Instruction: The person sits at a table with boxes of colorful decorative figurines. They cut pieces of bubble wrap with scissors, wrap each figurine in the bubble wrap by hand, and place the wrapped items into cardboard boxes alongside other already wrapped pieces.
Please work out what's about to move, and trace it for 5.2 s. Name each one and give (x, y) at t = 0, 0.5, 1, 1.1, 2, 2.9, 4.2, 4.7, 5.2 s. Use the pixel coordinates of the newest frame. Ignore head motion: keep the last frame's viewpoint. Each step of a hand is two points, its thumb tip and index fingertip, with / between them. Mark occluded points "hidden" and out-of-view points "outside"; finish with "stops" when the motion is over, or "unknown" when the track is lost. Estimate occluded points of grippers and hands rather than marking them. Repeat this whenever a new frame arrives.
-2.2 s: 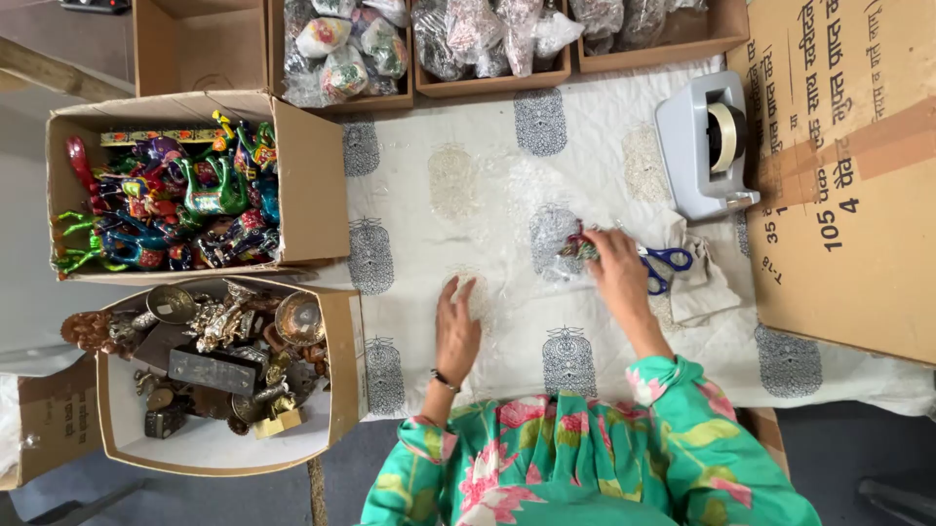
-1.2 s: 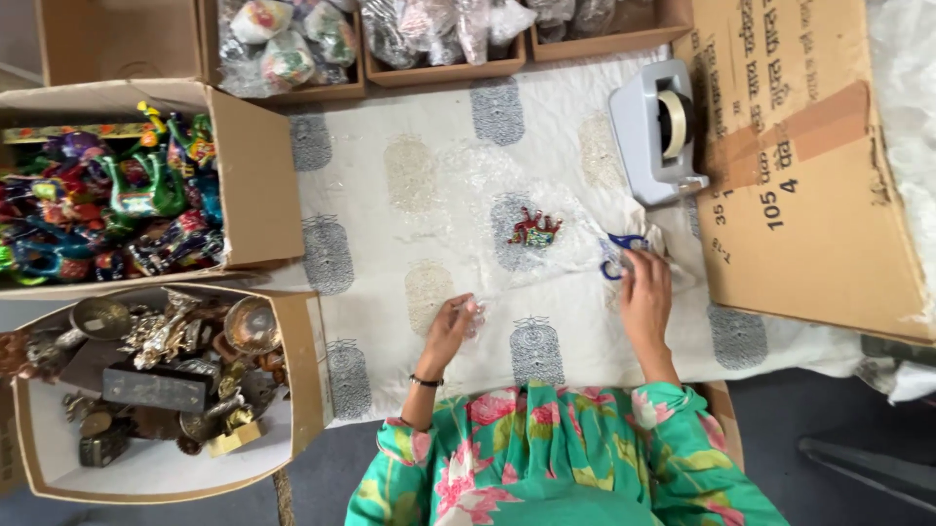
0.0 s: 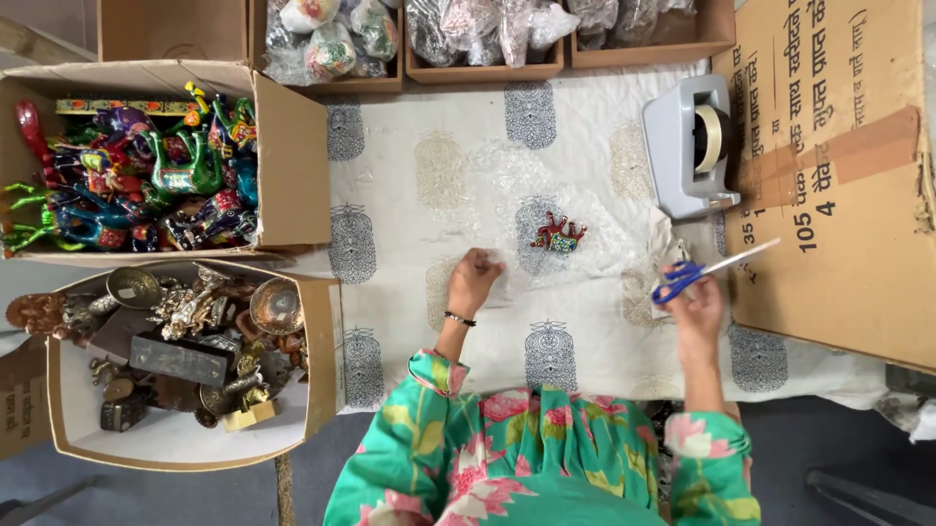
blue-handled scissors: (696, 273) (578, 352) (556, 342) (553, 334) (545, 330) (571, 245) (580, 268) (573, 244) (555, 274)
clear bubble wrap sheet: (538, 222) (536, 227) (535, 228) (534, 229) (519, 227) (512, 223) (522, 221) (511, 227) (516, 231)
left hand: (502, 265)/(491, 257) (501, 295)/(478, 278) (486, 301)/(475, 292) (485, 301)/(474, 294) (466, 279)/(466, 282) (448, 287)/(445, 285) (524, 290)/(522, 271) (531, 300)/(530, 276) (517, 274)/(516, 242)
right hand: (661, 285)/(676, 272) (581, 372)/(585, 366) (559, 360)/(570, 364) (554, 350)/(561, 353) (556, 342)/(560, 348) (572, 262)/(591, 238) (577, 283)/(599, 262) (572, 258)/(597, 238) (550, 285)/(569, 262)

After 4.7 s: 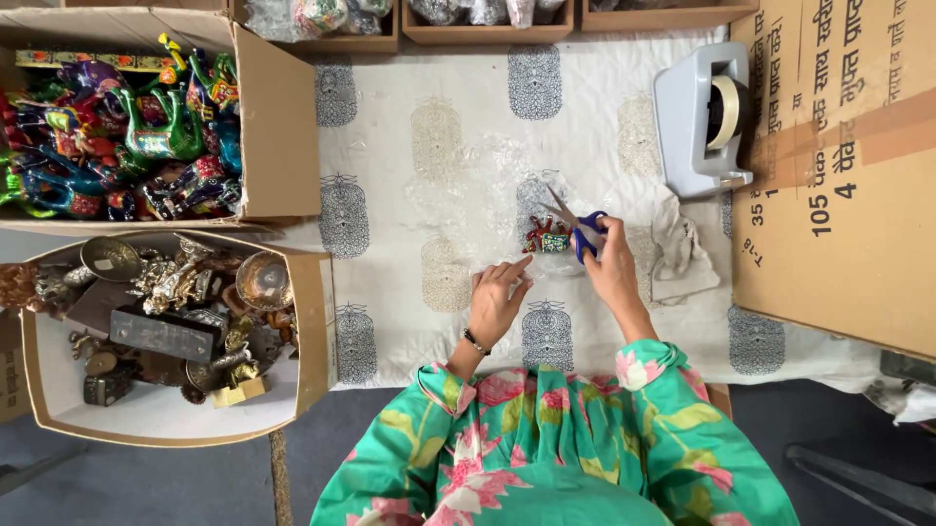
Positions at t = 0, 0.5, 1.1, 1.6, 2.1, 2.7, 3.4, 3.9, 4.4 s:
blue-handled scissors: (576, 226) (556, 257) (548, 302) (545, 261) (578, 276) (555, 256) (578, 283) (579, 304) (579, 300)
left hand: (529, 283)/(530, 259) (516, 256)/(516, 223) (521, 244)/(518, 201) (533, 266)/(515, 200) (529, 269)/(515, 200) (528, 272)/(514, 201) (528, 273)/(514, 203) (520, 279)/(511, 262) (537, 329)/(544, 322)
right hand: (574, 241)/(600, 220) (550, 269)/(571, 245) (561, 296)/(568, 278) (545, 272)/(565, 253) (573, 281)/(596, 267) (546, 264)/(577, 252) (560, 290)/(583, 269) (564, 313)/(583, 295) (568, 307)/(587, 292)

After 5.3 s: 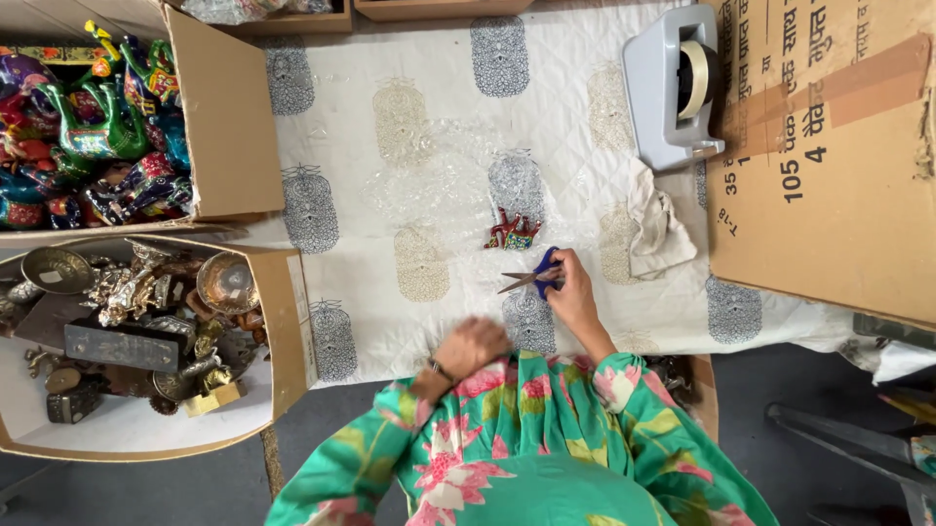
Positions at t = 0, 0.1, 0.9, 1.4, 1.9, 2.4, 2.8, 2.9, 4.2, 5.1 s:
blue-handled scissors: (537, 276) (542, 273) (608, 273) (615, 259) (549, 304) (592, 333) (594, 344) (602, 324) (555, 334) (512, 316)
clear bubble wrap sheet: (480, 205) (480, 205) (480, 205) (480, 205) (480, 205) (476, 238) (484, 226) (484, 220) (457, 226) (451, 240)
left hand: (500, 349)/(509, 342) (487, 359)/(491, 352) (480, 318)/(454, 291) (443, 343)/(435, 339) (447, 257)/(423, 228) (420, 260)/(416, 261) (415, 219)/(415, 220) (415, 221)/(418, 220) (479, 310)/(464, 311) (482, 323)/(475, 337)
right hand: (547, 285)/(553, 259) (549, 282)/(556, 258) (604, 305)/(617, 266) (598, 282)/(615, 262) (549, 335)/(561, 307) (612, 349)/(603, 344) (612, 353)/(604, 352) (608, 345)/(599, 337) (552, 357)/(547, 340) (514, 337)/(533, 344)

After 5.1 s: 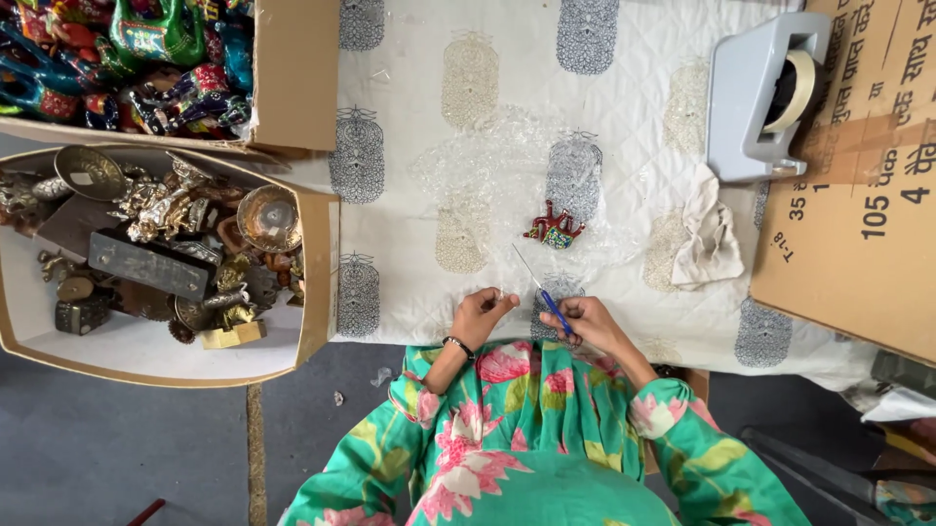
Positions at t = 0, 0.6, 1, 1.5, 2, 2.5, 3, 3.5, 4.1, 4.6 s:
blue-handled scissors: (546, 297) (528, 279) (520, 269) (525, 277) (506, 249) (497, 240) (503, 239) (490, 224) (478, 212) (467, 205)
clear bubble wrap sheet: (526, 207) (523, 205) (521, 203) (520, 201) (520, 198) stops
left hand: (514, 299)/(503, 311) (513, 301)/(502, 313) (516, 306)/(501, 319) (503, 301)/(500, 310) (510, 307)/(508, 312) (509, 309)/(510, 313) (469, 216)/(461, 238) (467, 224)/(465, 239) (465, 238)/(469, 239) (469, 248)/(470, 255)
right hand: (544, 318)/(561, 329) (526, 296)/(539, 311) (517, 283)/(526, 297) (520, 293)/(529, 305) (500, 266)/(519, 283) (490, 253)/(512, 271) (496, 252)/(507, 268) (485, 238)/(504, 258) (471, 225)/(493, 245) (460, 218)/(488, 237)

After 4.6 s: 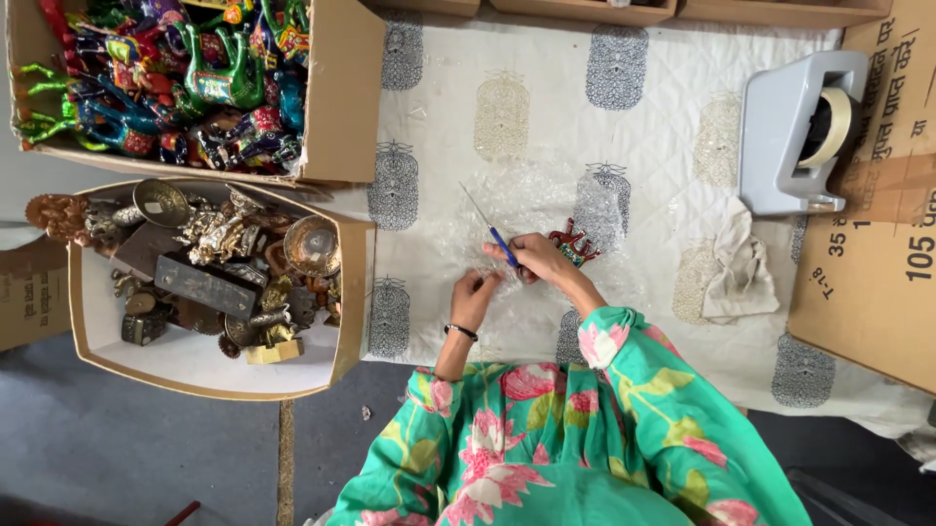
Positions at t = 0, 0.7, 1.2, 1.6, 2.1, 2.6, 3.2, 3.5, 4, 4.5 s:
blue-handled scissors: (496, 235) (654, 213) (702, 242) stops
clear bubble wrap sheet: (550, 226) (604, 206) stops
small bubble wrap offcut: hidden (506, 318) (539, 282) (687, 267) (613, 288) (590, 280) (601, 282) (601, 277) outside hidden
left hand: (497, 275)/(497, 281) (506, 322)/(502, 311) (556, 300)/(547, 280) (567, 288)/(554, 247) (560, 272)/(560, 245) (557, 286)/(577, 259) (582, 293)/(590, 274) (562, 278)/(585, 256) (574, 250)/(576, 235) (556, 276)/(555, 267)
right hand: (489, 248)/(515, 266) (634, 235)/(663, 212) (692, 271)/(713, 268) (665, 274)/(672, 251) (616, 285)/(620, 275) (612, 287)/(628, 267) (605, 289)/(609, 278) (638, 316)/(649, 294) outside outside

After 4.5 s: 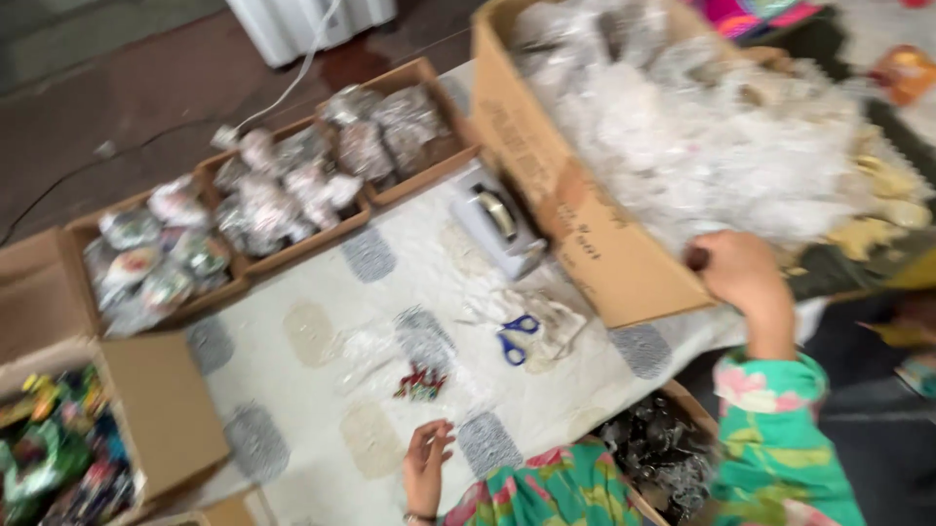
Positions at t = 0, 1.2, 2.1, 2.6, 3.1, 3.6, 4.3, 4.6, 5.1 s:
small red and green animal figurine: (421, 384) (421, 384) (421, 384) (421, 384) (421, 384) (421, 384) (409, 374) (421, 408) (415, 411)
clear bubble wrap sheet: (398, 361) (398, 361) (398, 361) (396, 385) (397, 386) (386, 382) stops
left hand: (440, 431)/(440, 424) (443, 475)/(446, 466) (441, 442)/(399, 405) (437, 439)/(433, 427) (440, 443)/(431, 419) (449, 452)/(431, 416) (445, 471)/(439, 444) (444, 463)/(443, 448) (423, 458)/(415, 448)
right hand: (703, 271)/(685, 259) (711, 309)/(739, 337) (484, 444)/(465, 420) (466, 447)/(454, 436) (471, 463)/(458, 456) (464, 435)/(449, 421) (423, 381)/(419, 362) (441, 411)/(422, 399) (451, 431)/(430, 410)

